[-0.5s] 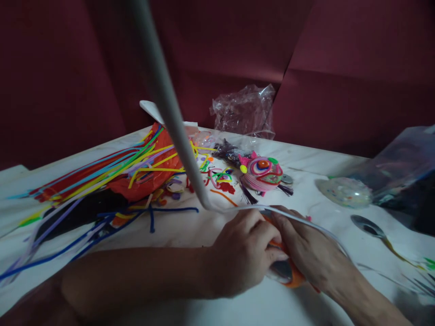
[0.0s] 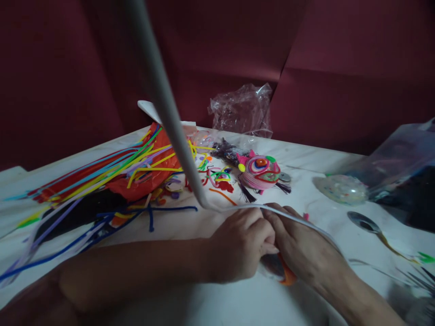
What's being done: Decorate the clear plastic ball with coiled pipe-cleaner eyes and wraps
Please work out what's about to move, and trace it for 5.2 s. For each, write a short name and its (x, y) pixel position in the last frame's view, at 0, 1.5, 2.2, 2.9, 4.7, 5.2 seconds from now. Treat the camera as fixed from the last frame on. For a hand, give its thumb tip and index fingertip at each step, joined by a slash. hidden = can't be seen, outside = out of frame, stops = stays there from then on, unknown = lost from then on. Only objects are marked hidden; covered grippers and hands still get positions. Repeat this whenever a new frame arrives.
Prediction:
clear plastic ball wrapped in blue and orange pipe cleaners: (279, 258) (276, 249) (283, 248) (273, 253) (273, 246) (266, 238)
bent orange pipe cleaner: (287, 274) (285, 273) (286, 261) (280, 265) (280, 262) (281, 273)
left hand: (277, 243)/(266, 250) (273, 273)/(260, 269) (274, 235)/(269, 241) (283, 245)/(254, 242) (280, 293)/(269, 297) (273, 272)/(280, 287)
right hand: (272, 222)/(259, 223) (264, 219)/(256, 214) (278, 208)/(268, 193) (263, 202)/(249, 225) (253, 211)/(251, 214) (251, 215)/(242, 220)

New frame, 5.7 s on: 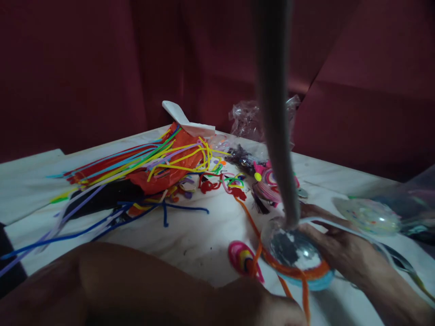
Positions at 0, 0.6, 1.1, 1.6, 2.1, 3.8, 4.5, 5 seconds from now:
clear plastic ball wrapped in blue and orange pipe cleaners: (295, 254) (290, 252) (294, 251) (288, 252) (287, 253) (295, 247) (306, 257) (294, 265)
bent orange pipe cleaner: (304, 290) (302, 292) (287, 299) (280, 315) hidden hidden (162, 202) (154, 212)
left hand: outside (275, 317)/outside outside (288, 312)/(259, 317) (289, 285)/(288, 290) outside (207, 233)/(207, 225) (303, 298)/(298, 236)
right hand: (286, 218)/(278, 217) (275, 232)/(266, 231) (281, 232)/(272, 229) (276, 243)/(268, 233) (266, 239)/(261, 232) (279, 227)/(273, 232) (298, 239)/(289, 225) (296, 264)/(303, 212)

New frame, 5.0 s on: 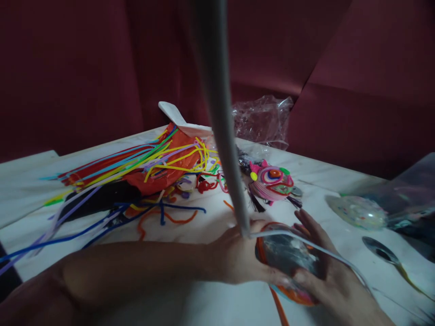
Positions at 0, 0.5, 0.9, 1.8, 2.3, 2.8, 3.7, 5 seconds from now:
clear plastic ball wrapped in blue and orange pipe cleaners: (288, 261) (285, 257) (214, 183) (263, 232) (265, 240) (263, 241) (263, 240) (266, 233)
pink teardrop coiled pipe-cleaner eye: (242, 257) (242, 257) (242, 257) (341, 239) (263, 217) (257, 213) (250, 206) (258, 221)
left hand: (297, 291)/(293, 233) (294, 304)/(285, 217) (219, 205)/(207, 162) (264, 269)/(252, 200) (278, 268)/(263, 213) (262, 217)/(258, 213) (259, 239)/(271, 221) (267, 251)/(269, 216)
right hand: (290, 260)/(297, 210) (317, 267)/(300, 211) (296, 218)/(284, 225) (327, 220)/(322, 216) (268, 206)/(264, 207) (269, 214)/(264, 218) (271, 230)/(268, 215) unknown

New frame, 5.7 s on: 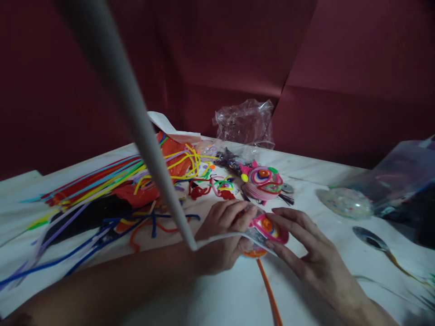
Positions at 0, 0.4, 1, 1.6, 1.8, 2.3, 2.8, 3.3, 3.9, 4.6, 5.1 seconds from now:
clear plastic ball wrapped in blue and orange pipe cleaners: (254, 237) (254, 229) (252, 232) (253, 234) (249, 233) (254, 235) (260, 241) (255, 237) (249, 236) (247, 234) (249, 226)
pink teardrop coiled pipe-cleaner eye: (243, 214) (239, 218) (238, 216) (240, 218) (246, 230) (253, 237) (250, 233) (246, 225) (245, 224) (244, 212) (239, 208)
pink teardrop coiled pipe-cleaner eye: (271, 227) (274, 237) (268, 229) (279, 239) (289, 269) (281, 264) (273, 260) (271, 250) (265, 254) (270, 228) (293, 203)
left hand: (255, 240)/(257, 209) (264, 274)/(267, 218) (259, 256)/(259, 207) (272, 291)/(271, 226) (286, 298)/(288, 254) (275, 294)/(292, 277) (263, 248)/(268, 223) (266, 246)/(264, 223) (258, 248)/(261, 219) (260, 235)/(258, 209) (253, 226)/(253, 201)
right hand: (272, 238)/(264, 219) (268, 243)/(260, 220) (273, 225)/(273, 227) (278, 224)/(269, 218) (282, 238)/(264, 210) (290, 253)/(264, 220) (271, 239)/(260, 212) (274, 235)/(272, 235) (272, 242)/(273, 253) (267, 216)/(259, 217) (285, 210)/(283, 193)

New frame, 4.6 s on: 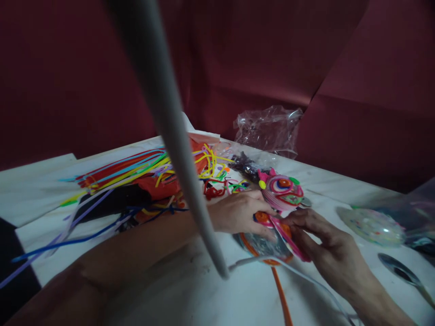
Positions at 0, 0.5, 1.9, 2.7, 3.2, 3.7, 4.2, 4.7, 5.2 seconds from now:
clear plastic ball wrapped in blue and orange pipe cleaners: (265, 241) (267, 234) (272, 244) (277, 250) (277, 254) (273, 251) (272, 246) stops
pink teardrop coiled pipe-cleaner eye: (263, 218) (257, 214) (265, 220) (275, 229) (275, 231) (272, 226) (269, 221) (265, 214) (266, 219)
pink teardrop coiled pipe-cleaner eye: (292, 239) (319, 217) (298, 240) (301, 247) (307, 261) (308, 259) (306, 257) (305, 251) (305, 252)
left hand: (280, 244)/(277, 218) (272, 234)/(272, 209) (280, 245)/(276, 215) (292, 255)/(280, 226) (296, 259)/(283, 225) (290, 256)/(286, 208) (275, 226)/(260, 221) (268, 215)/(260, 218) (268, 222)/(265, 222)
right hand: (289, 226)/(279, 226) (310, 223)/(307, 206) (292, 239)/(282, 227) (288, 237)/(288, 236) (290, 236)/(290, 240) (286, 231)/(295, 238) (287, 230)/(295, 239) (287, 222)/(295, 234) (288, 228)/(293, 235)

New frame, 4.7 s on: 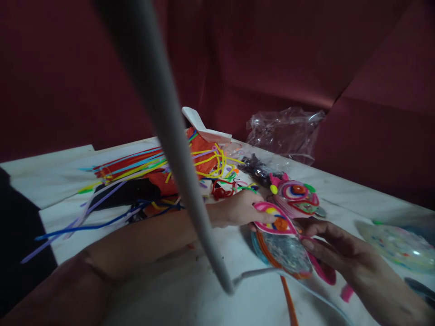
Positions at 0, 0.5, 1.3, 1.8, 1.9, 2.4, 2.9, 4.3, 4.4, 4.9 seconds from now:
pink teardrop coiled pipe-cleaner eye: (276, 219) (277, 224) (275, 228) (274, 230) (275, 231) (274, 230) (274, 233) (274, 233) (274, 232) (280, 232)
pink teardrop coiled pipe-cleaner eye: (321, 263) (320, 263) (318, 262) (313, 261) (313, 262) (316, 262) (315, 264) (316, 267) (317, 270) (323, 273)
left hand: (280, 220)/(270, 222) (280, 228)/(276, 227) (273, 231)/(266, 227) (273, 235)/(266, 231) (271, 234)/(265, 230) (267, 235)/(263, 230) (271, 237)/(266, 233) (273, 235)/(260, 233) (274, 235)/(259, 232) (272, 224)/(258, 229)
right hand: (301, 230)/(309, 243) (302, 236)/(307, 244) (299, 237)/(306, 243) (305, 240)/(302, 240) (302, 241)/(301, 242) (301, 238)/(302, 240) (297, 240)/(298, 241) (294, 237)/(300, 243) (295, 238)/(298, 241) (300, 250)/(294, 228)

